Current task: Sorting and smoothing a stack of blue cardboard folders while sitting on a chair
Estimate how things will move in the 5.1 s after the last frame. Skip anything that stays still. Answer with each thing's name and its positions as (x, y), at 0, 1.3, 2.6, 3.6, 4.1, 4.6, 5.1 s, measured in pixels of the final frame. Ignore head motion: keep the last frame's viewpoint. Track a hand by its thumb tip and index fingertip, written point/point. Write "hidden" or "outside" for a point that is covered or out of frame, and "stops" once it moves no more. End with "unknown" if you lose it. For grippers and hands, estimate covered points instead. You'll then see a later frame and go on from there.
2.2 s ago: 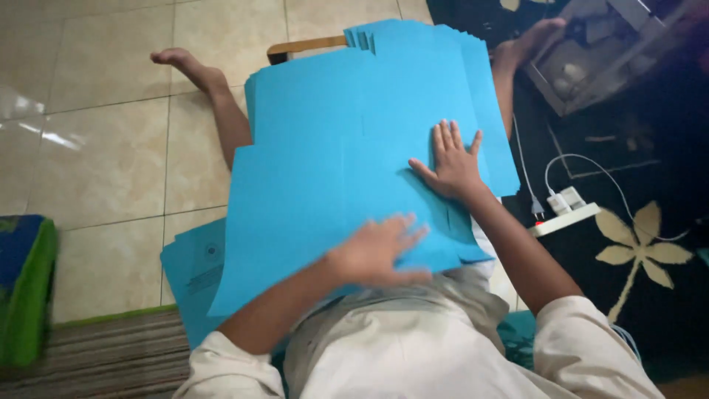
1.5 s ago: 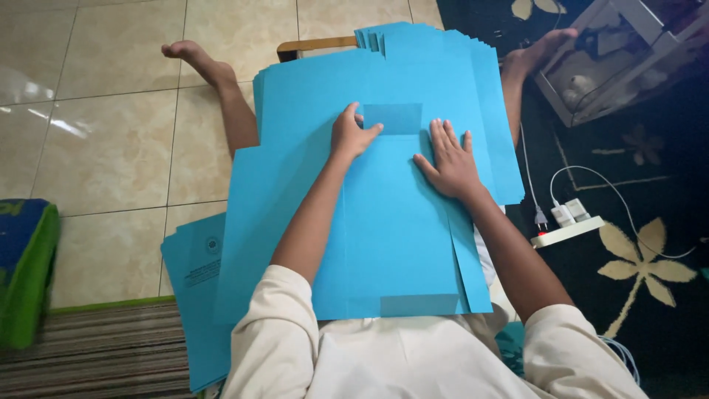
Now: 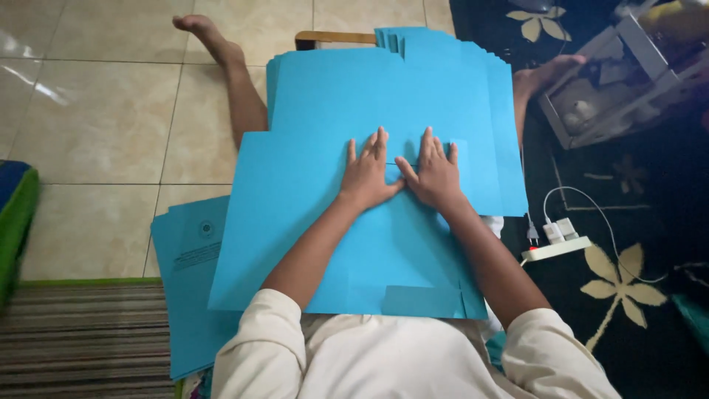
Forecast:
blue cardboard folder: (354, 227) (346, 215) (417, 162) (409, 159) stops
left hand: (403, 185)/(382, 130) (216, 284)/(222, 242) (414, 252)/(408, 205) (393, 164)/(370, 129) (390, 162)/(368, 128) stops
right hand: (395, 162)/(427, 132) (432, 172)/(451, 149) (422, 150)/(445, 125) (414, 135)/(442, 115) (349, 99)/(365, 73) (400, 96)/(418, 73) (417, 177)/(441, 141)

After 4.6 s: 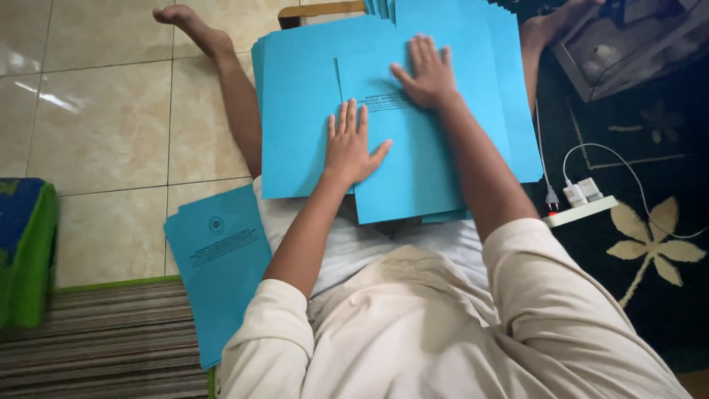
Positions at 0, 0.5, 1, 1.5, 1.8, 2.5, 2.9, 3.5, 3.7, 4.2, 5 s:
blue cardboard folder: (403, 137) (405, 134) (406, 133) (405, 132) (404, 131) (409, 130) (430, 135) (438, 128) (440, 129) (438, 129) (379, 163)
left hand: (389, 141)/(363, 105) (392, 136)/(362, 100) (394, 121)/(359, 85) (390, 228)/(388, 185) (383, 217)/(387, 185) (381, 223)/(386, 186) (390, 213)/(392, 180) (416, 208)/(404, 175) (421, 171)/(419, 139) (410, 128)/(390, 96) (348, 167)/(342, 155)
right hand: (393, 66)/(411, 37) (417, 153)/(441, 110) (420, 150)/(442, 111) (417, 149)/(441, 112) (352, 138)/(358, 105) (328, 82)/(333, 55) (393, 86)/(401, 58) (432, 174)/(446, 139) (427, 180)/(440, 147) (428, 181)/(441, 147) (392, 224)/(388, 183)

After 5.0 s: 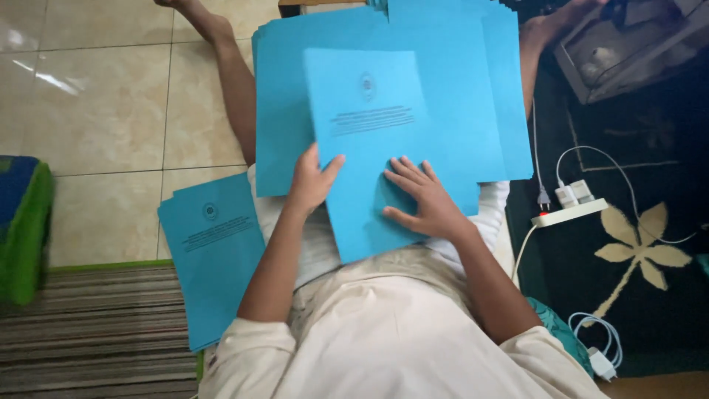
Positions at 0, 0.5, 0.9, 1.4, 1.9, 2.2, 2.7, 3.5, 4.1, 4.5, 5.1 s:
blue cardboard folder: (374, 153) (189, 248) (220, 257) (220, 256) (222, 257) (224, 255) (218, 260) stops
blue cardboard folder: (443, 94) (443, 94) (443, 94) (443, 94) (443, 94) (443, 94) (374, 95) (362, 89) (360, 93) stops
left hand: (343, 156)/(338, 143) (144, 249)/(129, 226) (196, 261)/(170, 245) (212, 254)/(171, 244) (215, 258)/(171, 245) (215, 263)/(169, 246) (188, 233)/(149, 221) (471, 145)/(458, 96) (438, 177)/(428, 125) (418, 196)/(403, 147) (416, 191)/(404, 147)
right hand: (384, 214)/(382, 174) (461, 188)/(464, 165) (452, 190)/(456, 171) (445, 209)/(455, 172) (444, 207)/(452, 167) (439, 195)/(448, 156) (447, 183)/(451, 157) (427, 131)/(445, 104) (424, 133)/(444, 109) (408, 125)/(432, 102) (416, 139)/(439, 104)

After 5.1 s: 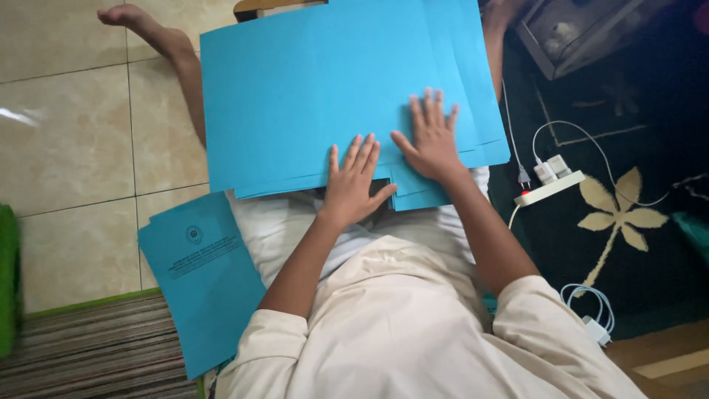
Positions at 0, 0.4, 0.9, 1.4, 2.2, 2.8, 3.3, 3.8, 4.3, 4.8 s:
blue cardboard folder: (330, 100) (331, 96) (309, 122) (307, 125) (305, 123) (302, 121) (301, 125) (302, 126) (300, 126) (316, 161)
left hand: (397, 187)/(379, 144) (397, 187)/(379, 146) (375, 214)/(357, 184) (431, 127)/(415, 100) (389, 163)/(385, 126) (388, 161)/(385, 124) (390, 159)/(384, 123) (431, 157)/(423, 124) (430, 64)/(410, 39) (368, 136)/(352, 100)
right hand: (391, 134)/(409, 97) (440, 148)/(474, 128) (400, 193)/(413, 171) (394, 203)/(412, 169) (389, 185)/(405, 151) (359, 48)/(381, 20) (385, 125)/(398, 91) (393, 215)/(411, 170) (399, 215)/(415, 168) (425, 192)/(438, 196)

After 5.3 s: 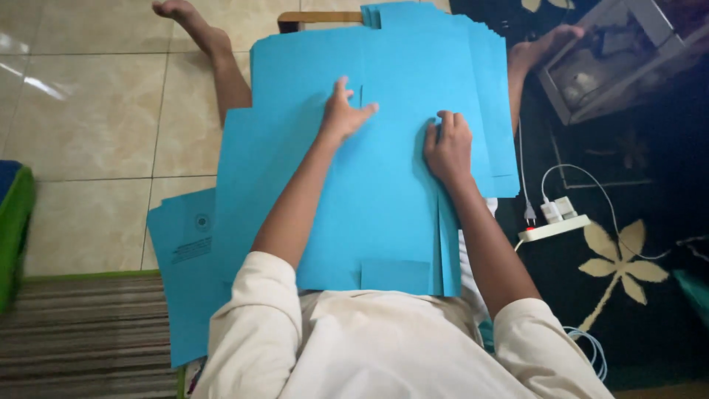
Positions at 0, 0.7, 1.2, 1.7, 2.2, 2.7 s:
left hand: (374, 108)/(344, 78) (430, 154)/(423, 111) (382, 153)/(364, 109) (383, 157)/(362, 111) (380, 157)/(363, 112) (245, 237)/(209, 229)
right hand: (432, 127)/(439, 114) (411, 142)/(416, 129) (383, 139)/(394, 119) (378, 133)/(416, 110) (419, 157)/(438, 128) (414, 158)/(438, 128)

